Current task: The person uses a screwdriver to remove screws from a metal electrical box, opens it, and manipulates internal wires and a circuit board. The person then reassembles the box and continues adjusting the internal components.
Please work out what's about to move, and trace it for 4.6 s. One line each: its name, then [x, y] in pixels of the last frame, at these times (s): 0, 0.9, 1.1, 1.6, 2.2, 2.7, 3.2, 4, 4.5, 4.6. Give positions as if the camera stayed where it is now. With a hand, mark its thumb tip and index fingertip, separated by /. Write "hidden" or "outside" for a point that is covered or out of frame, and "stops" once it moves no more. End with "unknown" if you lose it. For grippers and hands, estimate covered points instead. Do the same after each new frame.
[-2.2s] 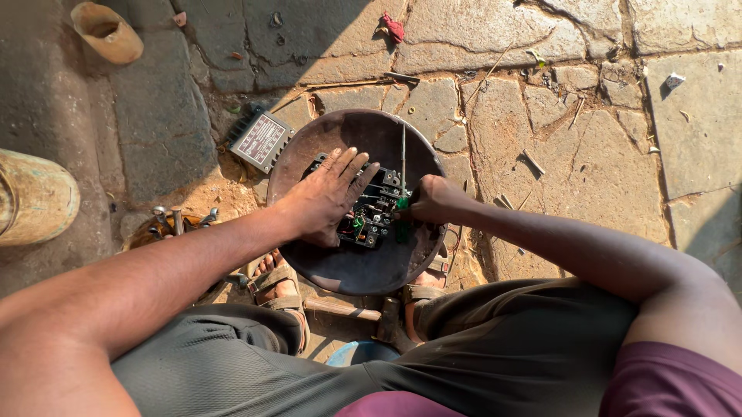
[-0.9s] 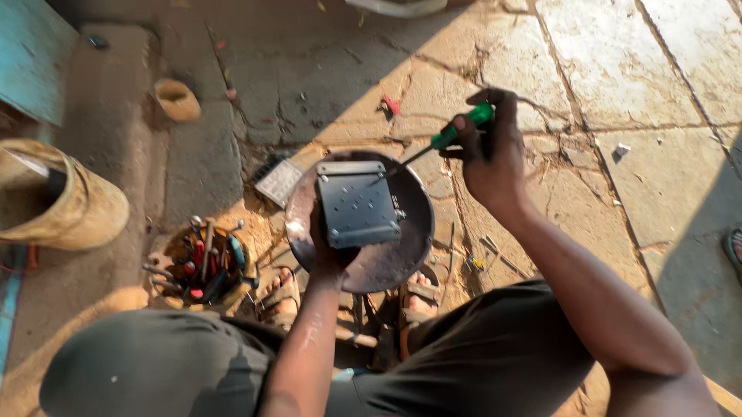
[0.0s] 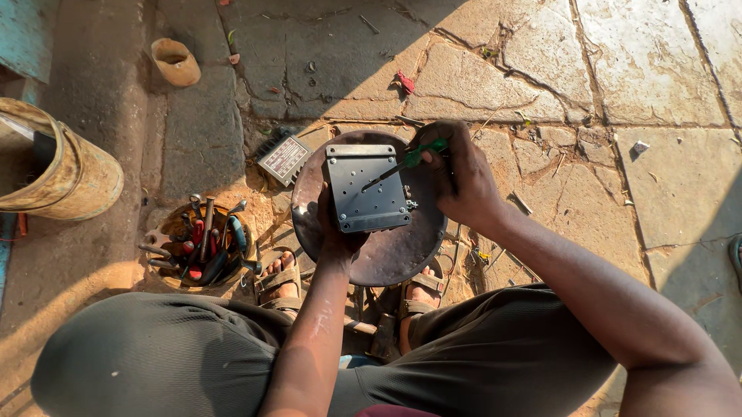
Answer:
green-handled screwdriver: [406, 163] [389, 173] [384, 179] [377, 185] [418, 157] [429, 149] [422, 156] [430, 152] stops
right hand: [428, 149]/[428, 136] [407, 165]/[405, 154] [400, 173]/[397, 162] [392, 178]/[380, 161] [423, 148]/[431, 126] [436, 131]/[451, 106] [424, 141]/[441, 114] [430, 135]/[448, 107] [431, 138]/[449, 99] [436, 134]/[455, 86]

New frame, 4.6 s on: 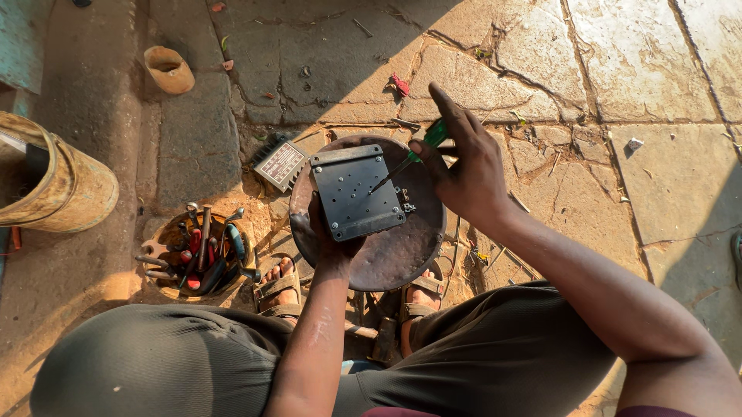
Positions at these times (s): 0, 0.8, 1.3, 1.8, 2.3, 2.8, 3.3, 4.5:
black metal electrical box: hidden hidden hidden [386, 172] [370, 180] [367, 180] stops
green-handled screwdriver: [412, 158] [438, 157] [463, 174] [487, 166] [448, 180] [446, 184] [445, 187] [441, 191]
right hand: [416, 143]/[433, 91] [453, 151]/[449, 136] [468, 177]/[470, 174] [488, 169]/[495, 167] [457, 188]/[458, 183] [451, 192]/[454, 187] [448, 194]/[451, 191] [446, 197]/[447, 197]

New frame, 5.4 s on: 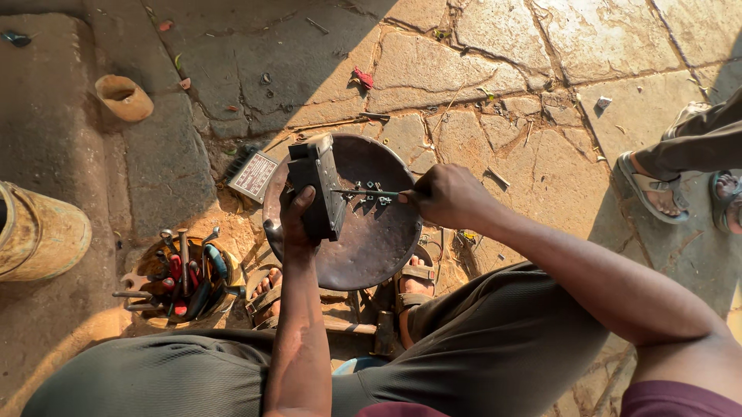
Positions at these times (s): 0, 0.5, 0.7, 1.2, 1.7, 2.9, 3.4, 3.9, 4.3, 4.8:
black metal electrical box: [317, 188] [322, 182] [319, 183] [328, 181] [331, 178] [355, 154] [320, 154] stops
green-handled screwdriver: [397, 195] [400, 186] [399, 182] [410, 184] [413, 167] [353, 139] [421, 143] [419, 147] stops
left hand: [307, 189]/[309, 170] [309, 181]/[315, 165] [310, 182]/[315, 166] [314, 179]/[322, 165] [313, 171]/[325, 161] [311, 157]/[339, 130] [291, 156]/[312, 138] [299, 157]/[315, 142] stops
right hand: [403, 201]/[423, 209] [407, 185]/[420, 191] [401, 191]/[404, 179] [410, 191]/[433, 197] [413, 180]/[427, 175] [364, 161]/[372, 143] [431, 155]/[440, 142] [427, 150]/[443, 144] stops

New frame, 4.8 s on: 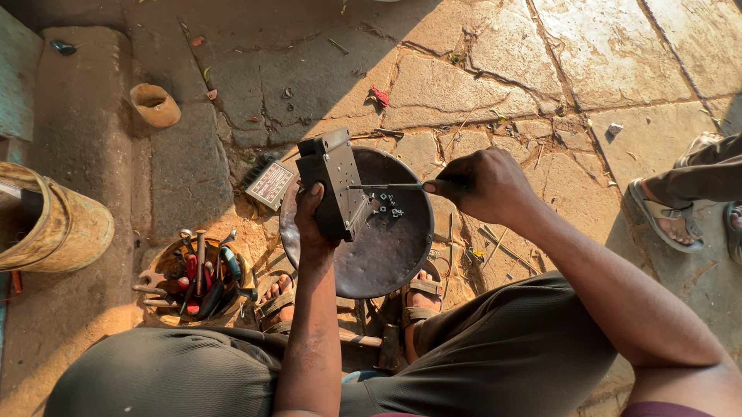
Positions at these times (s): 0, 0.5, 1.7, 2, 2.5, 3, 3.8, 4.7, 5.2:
black metal electrical box: [334, 185] [333, 186] [326, 186] [321, 181] [313, 184] stops
green-handled screwdriver: [419, 186] [418, 187] [420, 188] [399, 194] [413, 184] [399, 191] [401, 195] [397, 198] [404, 188]
left hand: [316, 188]/[329, 173] [315, 188]/[329, 173] [310, 193]/[318, 169] [300, 180]/[314, 158] [290, 184]/[301, 166] [291, 183]/[310, 172] [296, 186]/[308, 167] [294, 191]/[306, 173] [290, 187]/[304, 167]
right hand: [426, 189]/[442, 185] [427, 189]/[441, 186] [420, 198]/[433, 190] [412, 198]/[441, 208] [413, 195]/[437, 191] [405, 188]/[427, 207] [404, 190]/[431, 212] [409, 202]/[430, 217] [407, 199]/[424, 193]

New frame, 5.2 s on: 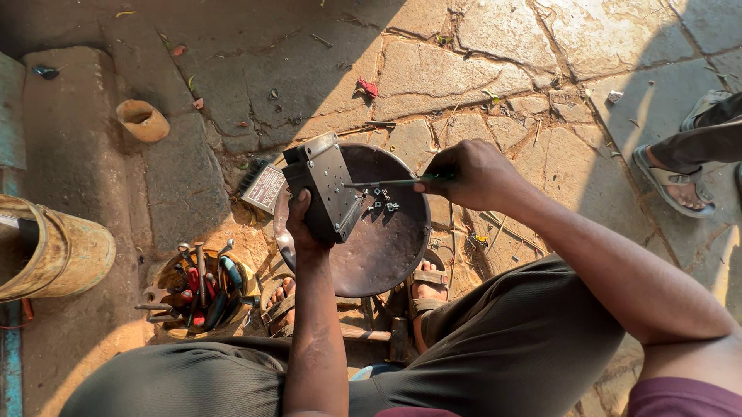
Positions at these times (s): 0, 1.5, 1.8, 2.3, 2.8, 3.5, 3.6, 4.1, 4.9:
black metal electrical box: [323, 188] [327, 188] [327, 187] [349, 185] [339, 184] [309, 187] [312, 186] stops
green-handled screwdriver: [412, 181] [410, 187] [411, 186] [352, 174] [337, 179] [374, 162] [392, 158] [408, 168] [410, 163]
left hand: [302, 191]/[312, 170] [307, 191]/[319, 170] [306, 191]/[319, 170] [313, 188]/[335, 167] [308, 185]/[326, 164] [274, 190]/[293, 164] [274, 193]/[293, 168] [272, 191]/[288, 162] [270, 195]/[285, 162]
right hand: [416, 191]/[431, 183] [418, 196]/[424, 181] [409, 194]/[437, 188] [361, 192]/[381, 190] [363, 197]/[368, 187] [382, 176]/[386, 159] [397, 172]/[407, 159] [418, 180]/[418, 163] [420, 174]/[421, 156]

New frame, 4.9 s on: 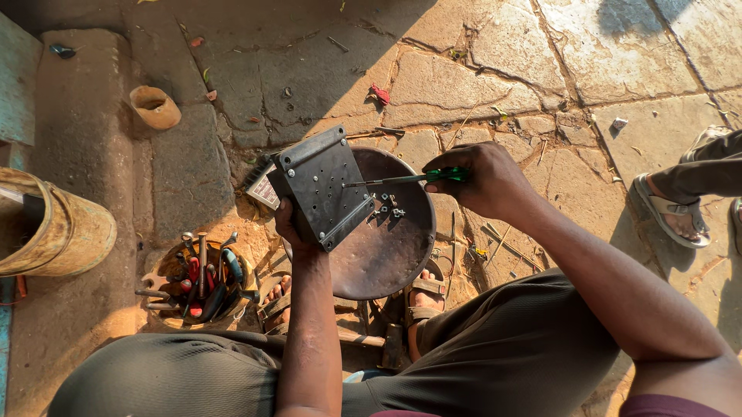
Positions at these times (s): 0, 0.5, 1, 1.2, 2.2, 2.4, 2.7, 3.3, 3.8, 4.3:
green-handled screwdriver: [417, 178] [417, 194] [411, 198] [411, 204] [408, 198] [408, 203] [406, 194] [416, 196] stops
left hand: [279, 197]/[296, 166] [298, 204]/[300, 169] [292, 198]/[303, 166] [295, 201]/[306, 167] [277, 198]/[301, 160] [289, 204]/[301, 164] [287, 204]/[299, 165] [292, 205]/[303, 164] [283, 198]/[307, 166] [288, 200]/[306, 165]
right hand: [427, 190]/[429, 172] [428, 204]/[434, 201] [421, 207]/[431, 203] [414, 212]/[428, 218] [413, 206]/[436, 221] [418, 209]/[433, 221] [418, 199]/[416, 189] [424, 209]/[433, 203] [422, 194]/[448, 209] [421, 194]/[451, 210]

